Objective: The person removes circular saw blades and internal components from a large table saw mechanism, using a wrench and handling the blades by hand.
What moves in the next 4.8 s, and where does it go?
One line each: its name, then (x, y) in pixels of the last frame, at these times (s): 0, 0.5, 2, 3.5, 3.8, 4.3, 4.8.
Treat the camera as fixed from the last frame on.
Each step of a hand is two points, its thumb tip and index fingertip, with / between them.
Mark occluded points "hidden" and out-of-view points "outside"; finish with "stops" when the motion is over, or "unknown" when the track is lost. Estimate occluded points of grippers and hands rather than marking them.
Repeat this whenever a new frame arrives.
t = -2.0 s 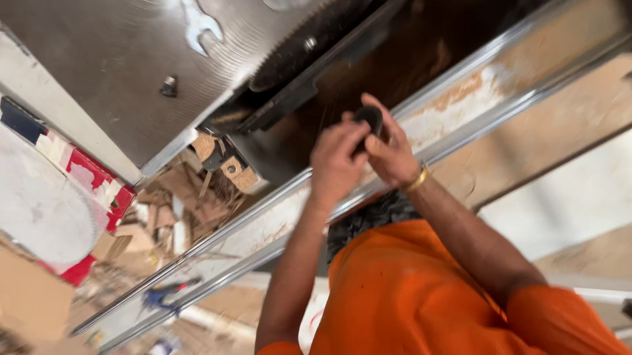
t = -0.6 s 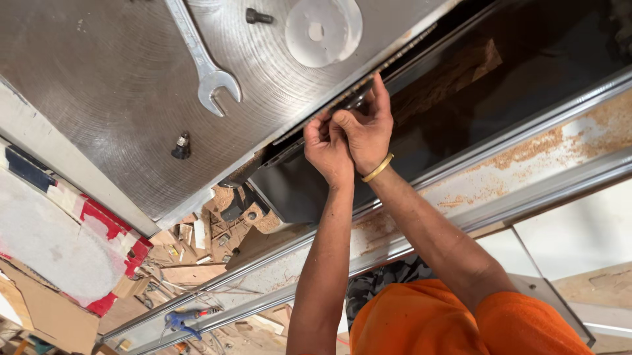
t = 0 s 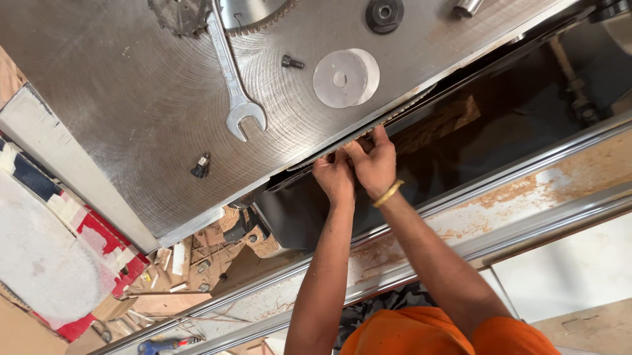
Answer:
black arbor flange: (345, 151) (353, 136) hidden hidden hidden hidden (375, 118)
black socket-head bolt: (292, 62) (292, 62) (292, 62) (292, 62) (292, 62) (336, 93) (371, 116)
left hand: (344, 141)/(343, 140) (336, 149)/(345, 151) (214, 146)/(207, 138) (207, 142)/(201, 137) (205, 141)/(198, 133) (206, 141)/(187, 131) (270, 154)/(243, 136)
right hand: (350, 136)/(360, 121) (354, 151)/(371, 126) (315, 46)/(309, 32) outside outside (330, 34)/(314, 22) (376, 128)/(382, 122)

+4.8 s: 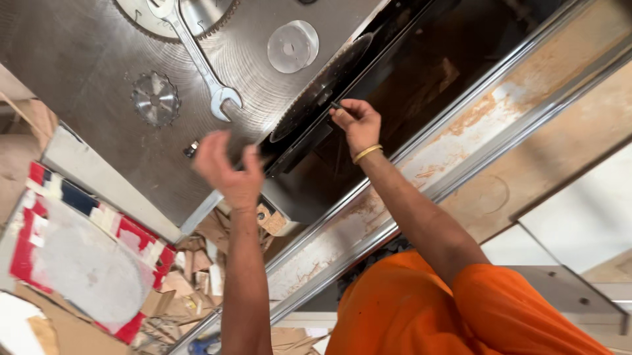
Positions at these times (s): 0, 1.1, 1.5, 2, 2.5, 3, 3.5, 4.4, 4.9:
left hand: (247, 145)/(222, 134) (292, 129)/(283, 126) stops
right hand: (339, 112)/(343, 105) (342, 97)/(330, 115) (340, 99)/(328, 116) (335, 106)/(332, 112) (340, 97)/(330, 115) (336, 104)/(332, 106) (337, 99)/(330, 112) (342, 97)/(334, 111) (342, 107)/(334, 116)

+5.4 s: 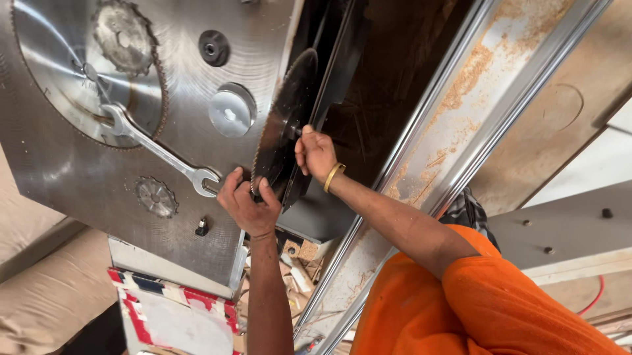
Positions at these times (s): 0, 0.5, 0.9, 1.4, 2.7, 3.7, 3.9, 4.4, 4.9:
silver open-ended wrench: (161, 150) (161, 150) (161, 150) (161, 150) (161, 150) (135, 174) (170, 249) (290, 227) (282, 245)
left hand: (262, 176)/(251, 181) (261, 177)/(250, 181) (260, 177)/(250, 182) (255, 177)/(245, 182) (257, 175)/(245, 179) (169, 178)/(169, 177) (222, 249)/(226, 249) (295, 260)/(289, 240) (296, 271)/(293, 242)
right hand: (309, 124)/(302, 141) (305, 123)/(302, 138) (306, 123)/(300, 144) (304, 124)/(303, 137) (307, 118)/(305, 127) (293, 125)/(293, 137) (293, 116)/(293, 134) (293, 123)/(297, 134) (296, 122)/(299, 131)

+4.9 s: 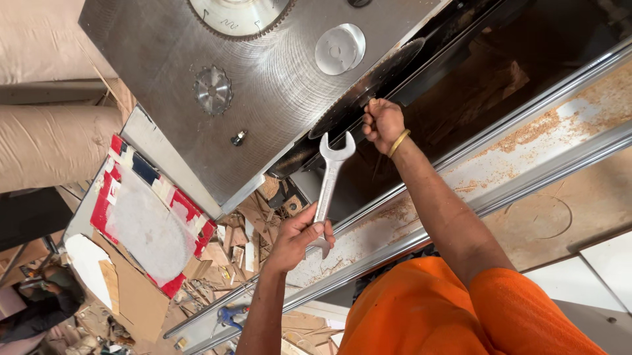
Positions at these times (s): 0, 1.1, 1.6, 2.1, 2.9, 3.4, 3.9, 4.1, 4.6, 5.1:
silver open-ended wrench: (327, 192) (346, 128) (353, 125) (354, 121) (349, 126) (347, 127) (350, 124) (353, 128) (356, 131) (359, 131)
left hand: (323, 224)/(329, 199) (320, 166)/(327, 141) (327, 155)/(329, 144) (327, 150)/(329, 142) (330, 150)/(326, 149) (330, 151)/(325, 151) (331, 148)/(325, 150) (335, 151)/(329, 152) (339, 160)/(334, 161) (344, 161)/(338, 160)
right hand: (372, 99)/(371, 109) (405, 35)/(414, 29) (414, 31)/(422, 30) (414, 33)/(424, 30) (417, 35)/(424, 35) (415, 35)/(422, 34) outside outside outside outside

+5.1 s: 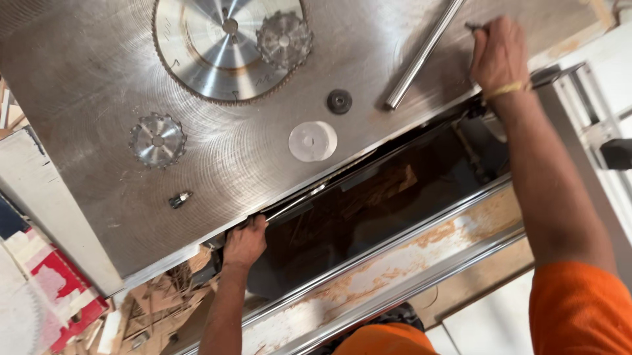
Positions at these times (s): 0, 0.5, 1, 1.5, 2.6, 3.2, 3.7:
silver open-ended wrench: (289, 206) (279, 228) (144, 190) (125, 237) stops
black hex key: (477, 29) (429, 191) (374, 253) (339, 277) outside outside hidden
left hand: (263, 226)/(257, 225) (257, 237)/(256, 235) (157, 195)/(160, 202) (222, 235)/(218, 230) outside outside outside
right hand: (478, 35)/(486, 37) (441, 191)/(439, 202) (387, 231)/(377, 242) (344, 265)/(340, 274) outside outside outside

